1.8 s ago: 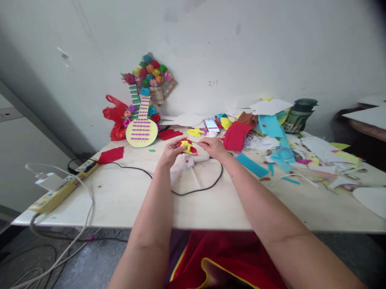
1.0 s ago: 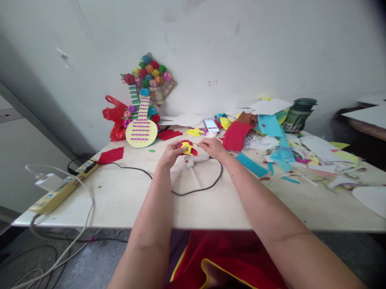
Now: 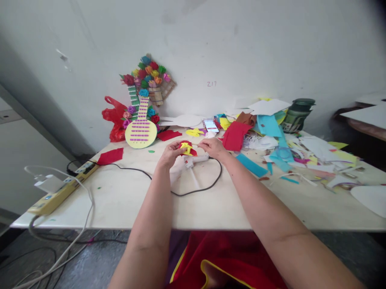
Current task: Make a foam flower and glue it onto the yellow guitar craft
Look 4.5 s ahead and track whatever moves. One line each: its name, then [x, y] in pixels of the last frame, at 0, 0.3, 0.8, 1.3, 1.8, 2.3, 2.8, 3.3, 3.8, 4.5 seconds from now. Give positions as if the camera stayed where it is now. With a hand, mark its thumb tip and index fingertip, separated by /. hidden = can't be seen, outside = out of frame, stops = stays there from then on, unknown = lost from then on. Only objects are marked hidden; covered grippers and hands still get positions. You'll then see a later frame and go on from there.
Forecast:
red and yellow foam flower: [187, 149] [187, 149] [187, 149] [187, 149] [187, 148] [187, 149] [185, 147] [184, 143] [191, 146] [190, 158]
thin wooden stick: [209, 146] [213, 147] [215, 145] [209, 146] [207, 146] [208, 146] [207, 145] [205, 143] [205, 140] [200, 148]
left hand: [186, 149]/[186, 143] [186, 150]/[187, 144] [186, 149]/[186, 144] [186, 149]/[186, 144] [186, 149]/[186, 143] [186, 149]/[186, 144] [184, 147]/[184, 141] [184, 144]/[179, 134] [188, 145]/[189, 138] [191, 151]/[191, 151]

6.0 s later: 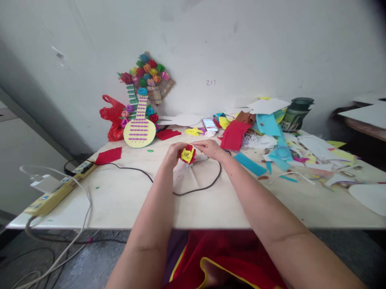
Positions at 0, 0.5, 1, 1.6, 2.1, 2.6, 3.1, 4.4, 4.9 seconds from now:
left hand: [186, 146]/[188, 147] [187, 148]/[189, 149] [187, 146]/[189, 148] [188, 147]/[188, 150] [189, 148]/[188, 151] [189, 148]/[189, 151] [190, 148]/[189, 150] [192, 151]/[192, 152] [190, 145]/[189, 151]

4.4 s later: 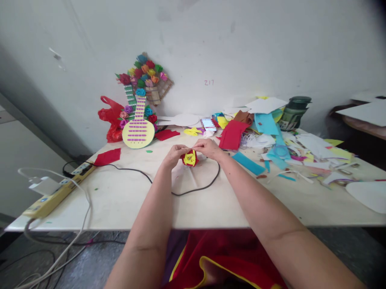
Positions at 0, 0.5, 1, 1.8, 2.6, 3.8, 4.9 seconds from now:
red and yellow foam flower: [190, 158] [189, 157] [189, 157] [190, 158] [190, 156] [190, 156] [190, 147]
thin wooden stick: [203, 147] [203, 147] [203, 147] [204, 147] [212, 146] [209, 147] [203, 140]
left hand: [191, 151]/[191, 152] [189, 145]/[188, 151] [190, 145]/[189, 151] [190, 151]/[190, 153] [188, 148]/[188, 150] [189, 149]/[189, 151] [192, 148]/[188, 145]
right hand: [193, 149]/[192, 151] [193, 149]/[191, 150] [193, 148]/[190, 149] [193, 149]/[191, 151] [192, 148]/[189, 151] [195, 149]/[189, 148] [198, 142]/[191, 139]

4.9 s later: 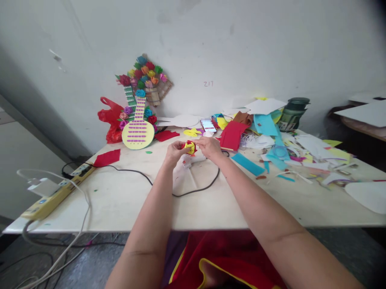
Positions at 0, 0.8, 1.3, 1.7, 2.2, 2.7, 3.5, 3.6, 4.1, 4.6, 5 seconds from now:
thin wooden stick: [202, 141] [213, 145] [212, 144] [210, 144] stops
left hand: [192, 149]/[188, 146] [190, 147]/[183, 142] [181, 139]/[184, 144] [184, 144]/[185, 148] [184, 143]/[185, 147] [185, 145]/[186, 148] [186, 149]/[185, 153] stops
right hand: [198, 143]/[191, 140] [198, 143]/[192, 140] [198, 144]/[191, 142] [196, 146]/[189, 144] [195, 147]/[189, 145] [196, 146]/[188, 147] [195, 150]/[189, 147] [196, 150]/[189, 148] [197, 146]/[190, 143] [195, 146]/[188, 144] [194, 146]/[193, 142]

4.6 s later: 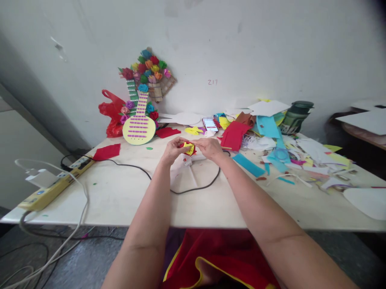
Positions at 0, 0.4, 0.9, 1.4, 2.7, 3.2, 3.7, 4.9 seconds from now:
red and yellow foam flower: [189, 149] [189, 149] [183, 145] [180, 144] [180, 144] [180, 146] [180, 146] [169, 140]
thin wooden stick: [210, 146] [211, 146] [214, 143] [219, 146] hidden hidden hidden hidden
white hot glue gun: [188, 160] [188, 160] [188, 160] [188, 160] [203, 135] [200, 139] [199, 139] [200, 145]
left hand: [191, 148]/[188, 142] [190, 148]/[188, 143] [184, 144]/[182, 139] [181, 143]/[179, 138] [181, 145]/[179, 138] [183, 145]/[180, 139] [184, 146]/[181, 140] [168, 138]/[166, 135]
right hand: [196, 144]/[189, 142] [196, 144]/[195, 140] [210, 142]/[210, 143] [217, 145]/[216, 145] [200, 144]/[204, 146] [197, 146]/[199, 144] [197, 147]/[198, 143] [200, 149]/[201, 143]

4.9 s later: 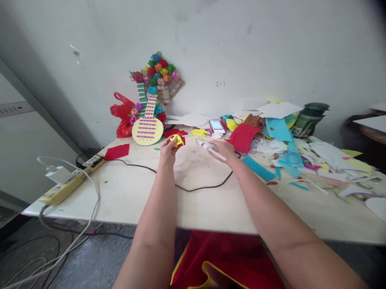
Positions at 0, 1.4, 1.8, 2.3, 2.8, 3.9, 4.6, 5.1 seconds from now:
red and yellow foam flower: [177, 141] [198, 147] stops
white hot glue gun: [207, 147] [200, 159] stops
left hand: [176, 139]/[174, 136] [192, 142]/[195, 142] [192, 145]/[194, 146] [193, 148]/[193, 149] [193, 147]/[194, 149] [189, 139]/[194, 144] [196, 148]/[194, 143] [197, 149]/[195, 145]
right hand: [208, 151]/[208, 145] [199, 146]/[198, 145] [198, 149]/[197, 146] [199, 150]/[197, 145] [199, 150]/[196, 145] [201, 146]/[199, 140] [204, 142]/[202, 144] [204, 147]/[203, 149]

